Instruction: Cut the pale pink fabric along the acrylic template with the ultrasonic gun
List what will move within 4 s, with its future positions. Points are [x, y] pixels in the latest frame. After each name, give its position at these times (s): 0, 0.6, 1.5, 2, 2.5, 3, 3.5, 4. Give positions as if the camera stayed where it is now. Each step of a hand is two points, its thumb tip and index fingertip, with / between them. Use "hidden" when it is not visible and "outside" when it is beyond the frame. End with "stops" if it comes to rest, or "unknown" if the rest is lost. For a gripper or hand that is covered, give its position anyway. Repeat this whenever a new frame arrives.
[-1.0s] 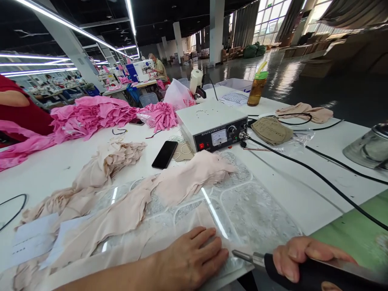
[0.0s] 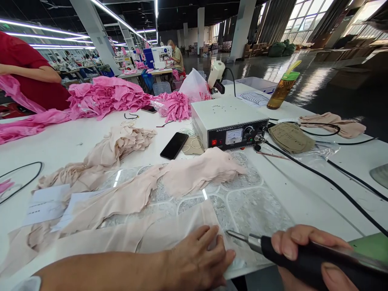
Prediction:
black ultrasonic cutting gun: [312, 260] [307, 236] [327, 264] [340, 283] [342, 284] [329, 270] [319, 265] [318, 261]
left hand: [229, 284]/[233, 252] [228, 285]/[233, 252] [232, 286]/[236, 252] stops
right hand: [316, 248]/[309, 236] [274, 217]/[272, 209] [332, 254]/[318, 244] outside/[349, 273] [355, 284]/[338, 263] [323, 268]/[315, 256] [303, 252]/[299, 244] [297, 247]/[294, 242]

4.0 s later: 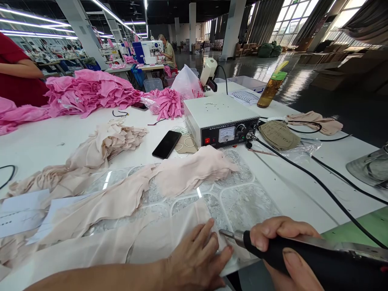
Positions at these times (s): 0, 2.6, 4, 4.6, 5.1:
black ultrasonic cutting gun: [309, 257] [237, 223] stops
long pale pink fabric piece: [149, 238] [138, 277] [134, 200] [124, 210] hidden
curved pale pink fabric piece: hidden hidden hidden [185, 175] [179, 184]
left hand: [227, 285]/[232, 248] [55, 285]/[83, 271] [109, 204]/[114, 200] [176, 181]/[178, 173] [149, 205]/[146, 208]

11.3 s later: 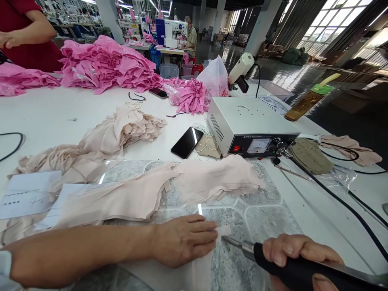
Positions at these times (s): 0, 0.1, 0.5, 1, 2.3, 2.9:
black ultrasonic cutting gun: hidden hidden [323, 277] [319, 273] [313, 271] outside
curved pale pink fabric piece: [191, 271] [191, 273] [201, 281] [198, 283] [199, 280] [207, 277]
left hand: [207, 253]/[215, 246] [208, 252]/[214, 246] [200, 267]/[205, 257] [200, 272]/[206, 260] [194, 278]/[202, 268] [195, 287]/[202, 273]

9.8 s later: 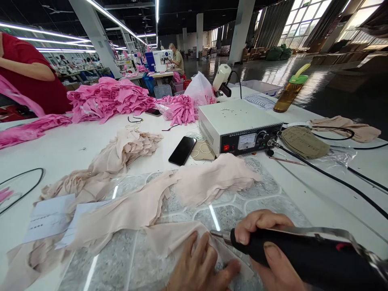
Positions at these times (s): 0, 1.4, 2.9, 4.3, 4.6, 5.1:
black ultrasonic cutting gun: [303, 255] [298, 250] [296, 252] outside outside outside
curved pale pink fabric piece: [181, 238] [181, 237] [182, 240] [207, 251] [205, 245] [200, 254]
left hand: outside/[238, 258] outside/[239, 255] outside/[233, 260] [198, 241]/[211, 239] [194, 230]/[196, 231] [190, 233]/[201, 233]
right hand: [267, 235]/[262, 231] [256, 231]/[253, 225] [269, 234]/[261, 228] [331, 290]/[314, 276] [326, 267]/[318, 259] [330, 270]/[321, 256]

